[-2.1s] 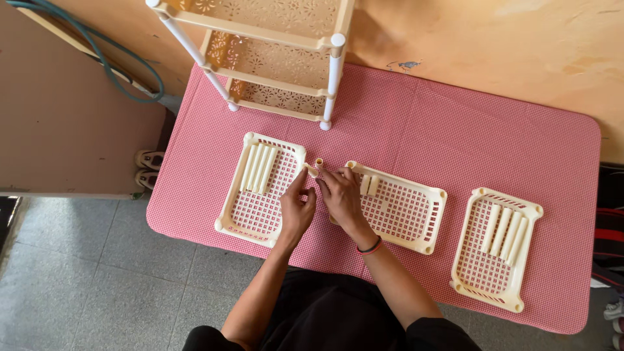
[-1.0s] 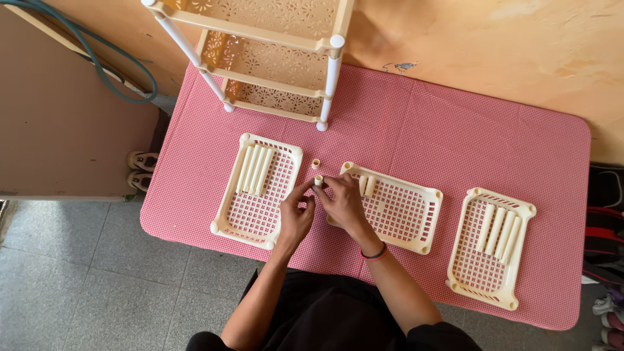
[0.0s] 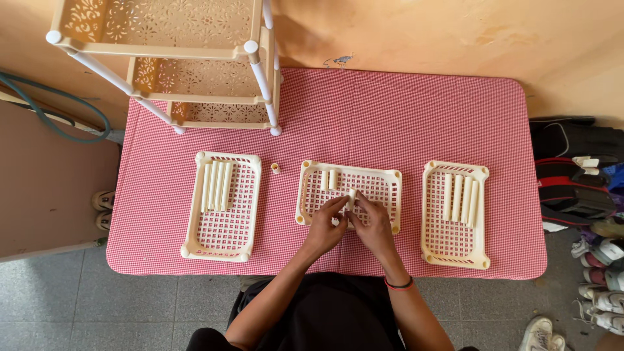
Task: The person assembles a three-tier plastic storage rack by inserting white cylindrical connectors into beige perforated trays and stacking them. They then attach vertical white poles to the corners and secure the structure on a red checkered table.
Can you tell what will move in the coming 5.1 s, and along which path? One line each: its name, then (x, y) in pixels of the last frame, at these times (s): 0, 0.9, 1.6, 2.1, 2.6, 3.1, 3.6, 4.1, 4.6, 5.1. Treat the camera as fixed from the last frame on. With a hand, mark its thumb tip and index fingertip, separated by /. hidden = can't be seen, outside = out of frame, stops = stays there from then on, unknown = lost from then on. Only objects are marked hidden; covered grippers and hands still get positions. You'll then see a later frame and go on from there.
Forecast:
short cream tube connector: (351, 197) (344, 181) (344, 187) stops
short cream tube connector: (275, 169) (275, 169) (275, 169) (277, 171) (306, 178) (353, 194) (355, 184) stops
left hand: (344, 218)/(348, 196) (334, 213)/(339, 191) (276, 197)/(263, 174) (280, 197)/(270, 171) (303, 203)/(304, 180) (345, 219)/(351, 191) (347, 225)/(353, 195) (331, 228)/(337, 205) (305, 240)/(302, 233) (313, 235)/(302, 215)
right hand: (349, 214)/(354, 190) (344, 196)/(349, 186) (278, 183)/(285, 164) (278, 177)/(279, 166) (308, 187)/(314, 177) (352, 203)/(357, 193) (352, 193)/(358, 185) (357, 193)/(364, 187) (392, 191)/(400, 176) (393, 208)/(401, 183)

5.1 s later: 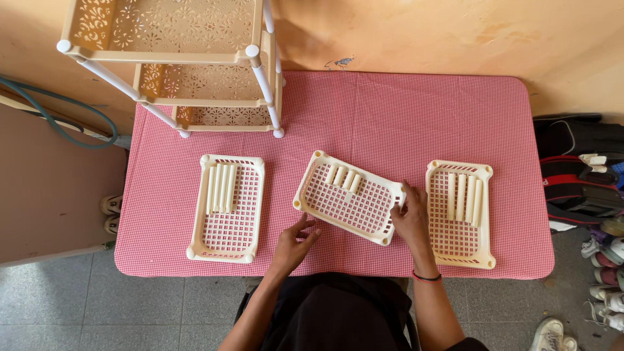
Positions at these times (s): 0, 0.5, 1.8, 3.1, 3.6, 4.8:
cream perforated tray with short tubes: (351, 197) (347, 200) (337, 204) stops
left hand: (317, 233)/(306, 214) (323, 225)/(308, 202) (315, 240)/(304, 219) (326, 220)/(311, 197) (383, 214)/(375, 186) (434, 189)/(437, 157)
right hand: (396, 206)/(404, 181) (388, 214)/(398, 213) (363, 220)/(371, 212) (373, 230)/(376, 217) (425, 227)/(433, 220) (461, 236)/(502, 238)

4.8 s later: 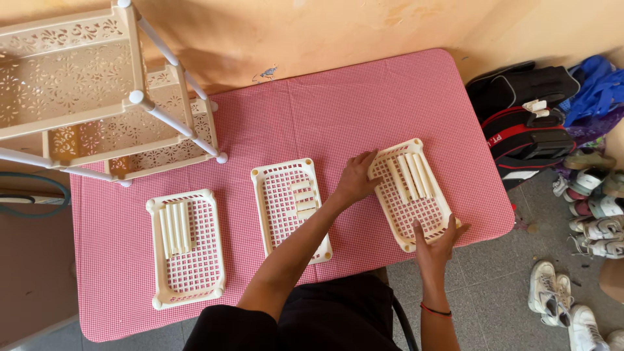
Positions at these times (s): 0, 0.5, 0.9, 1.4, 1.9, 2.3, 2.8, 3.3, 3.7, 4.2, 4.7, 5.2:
cream perforated tray with long poles: (413, 195) (399, 197) (394, 204) (393, 211) stops
cream perforated tray with long poles and capped corners: (186, 249) (186, 249) (186, 249) (186, 249) (186, 249) (186, 249) (180, 253) (188, 247) (199, 243) (264, 218) (290, 195) (284, 152)
left hand: (382, 180)/(377, 148) (357, 214)/(349, 185) (358, 247)/(351, 218) (314, 266)/(301, 235) (220, 300)/(196, 294) (204, 305)/(179, 319) (174, 309)/(151, 311) (153, 297)/(135, 300) (157, 293)/(137, 288) (220, 257)/(199, 241) (247, 229)/(226, 212) (243, 178)/(223, 163)
right hand: (415, 222)/(456, 213) (425, 195)/(455, 182) (417, 186)/(436, 166) (371, 186)/(390, 158) (230, 227)/(226, 200) (187, 226)/(182, 199) (195, 225)/(191, 201) (219, 234)/(212, 209) (240, 239)/(231, 211) (308, 225)/(310, 198) (338, 206)/(344, 181) (332, 164)/(337, 143)

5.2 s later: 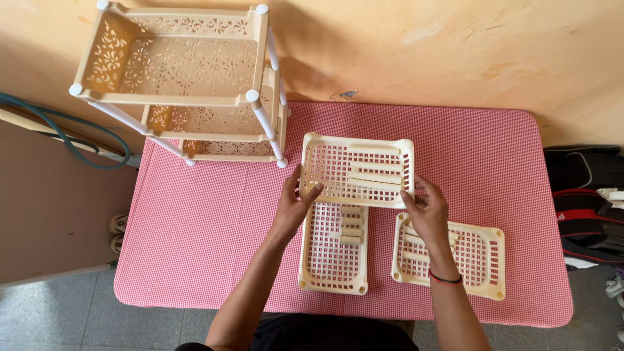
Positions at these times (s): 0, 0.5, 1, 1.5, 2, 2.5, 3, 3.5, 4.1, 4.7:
cream perforated tray with long poles: (449, 255) (449, 255) (449, 255) (449, 255) (449, 255) (449, 255) (449, 255) (449, 255) (428, 256) (424, 258)
cream perforated tray with long poles and capped corners: (357, 171) (367, 143) (363, 136) (358, 130) (360, 128) (359, 134) stops
left hand: (320, 187)/(299, 167) (335, 153)/(317, 139) (335, 144)/(313, 133) (333, 139)/(310, 124) (334, 149)/(305, 123) (361, 228)/(347, 196) (398, 303)/(389, 260) (395, 287)/(381, 250) (390, 291)/(374, 253) (384, 294)/(370, 254)
right hand: (403, 194)/(413, 175) (407, 163)/(417, 145) (401, 154)/(410, 139) (396, 145)/(405, 132) (398, 151)/(410, 135) (414, 220)/(424, 203) (405, 270)/(408, 256) (389, 277)/(390, 258) (382, 286)/(377, 262) (382, 281)/(379, 262)

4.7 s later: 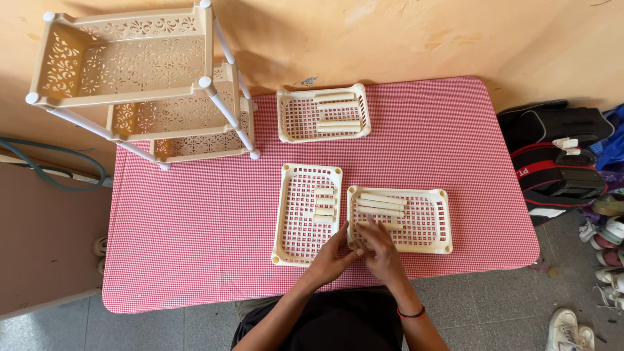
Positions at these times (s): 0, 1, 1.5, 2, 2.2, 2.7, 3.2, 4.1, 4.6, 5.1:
cream perforated tray with long poles: (399, 219) (399, 218) (358, 210) (315, 209) (316, 201) (327, 180) (327, 154) (324, 108) stops
left hand: (361, 253)/(346, 220) (359, 243)/(347, 216) (311, 234)/(300, 211) (265, 232)/(257, 216) (268, 224)/(259, 208) (279, 202)/(272, 186) (285, 175)/(275, 157) (297, 130)/(277, 106) (296, 146)/(272, 119) (282, 218)/(267, 198)
right hand: (361, 245)/(356, 227) (436, 227)/(448, 211) (408, 218)/(411, 199) (365, 218)/(366, 197) (367, 208)/(370, 189) (378, 184)/(379, 168) (375, 158)/(376, 143) (367, 110)/(368, 98) (371, 116)/(383, 103) (337, 169)/(335, 161)

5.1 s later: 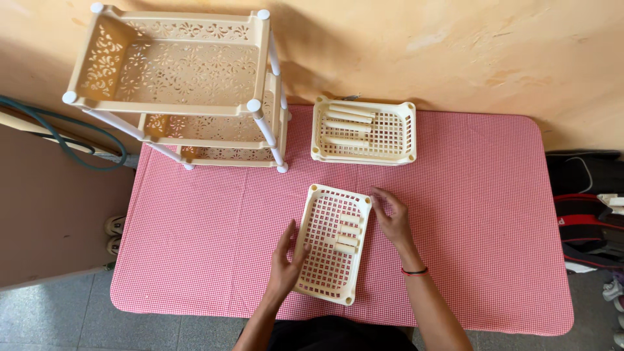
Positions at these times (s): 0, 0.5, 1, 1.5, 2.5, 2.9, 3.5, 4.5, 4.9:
cream perforated tray with short tubes: (331, 244) (331, 245) (333, 242) (339, 238) (349, 227) (361, 189) (371, 125) (367, 123) (383, 124)
left hand: (308, 245)/(294, 218) (313, 307)/(277, 285) (303, 282)/(286, 259) (301, 246)/(286, 225) (300, 249)/(291, 230) (309, 212)/(299, 188) (320, 145)/(314, 122) (317, 143)/(310, 129) (333, 143)/(329, 132)
right hand: (372, 198)/(371, 189) (344, 203)/(342, 191) (367, 209)/(368, 194) (387, 241)/(390, 224) (395, 253)/(402, 232) (410, 215)/(419, 195) (419, 145)/(425, 128) (415, 144)/(415, 130) (432, 147)/(424, 138)

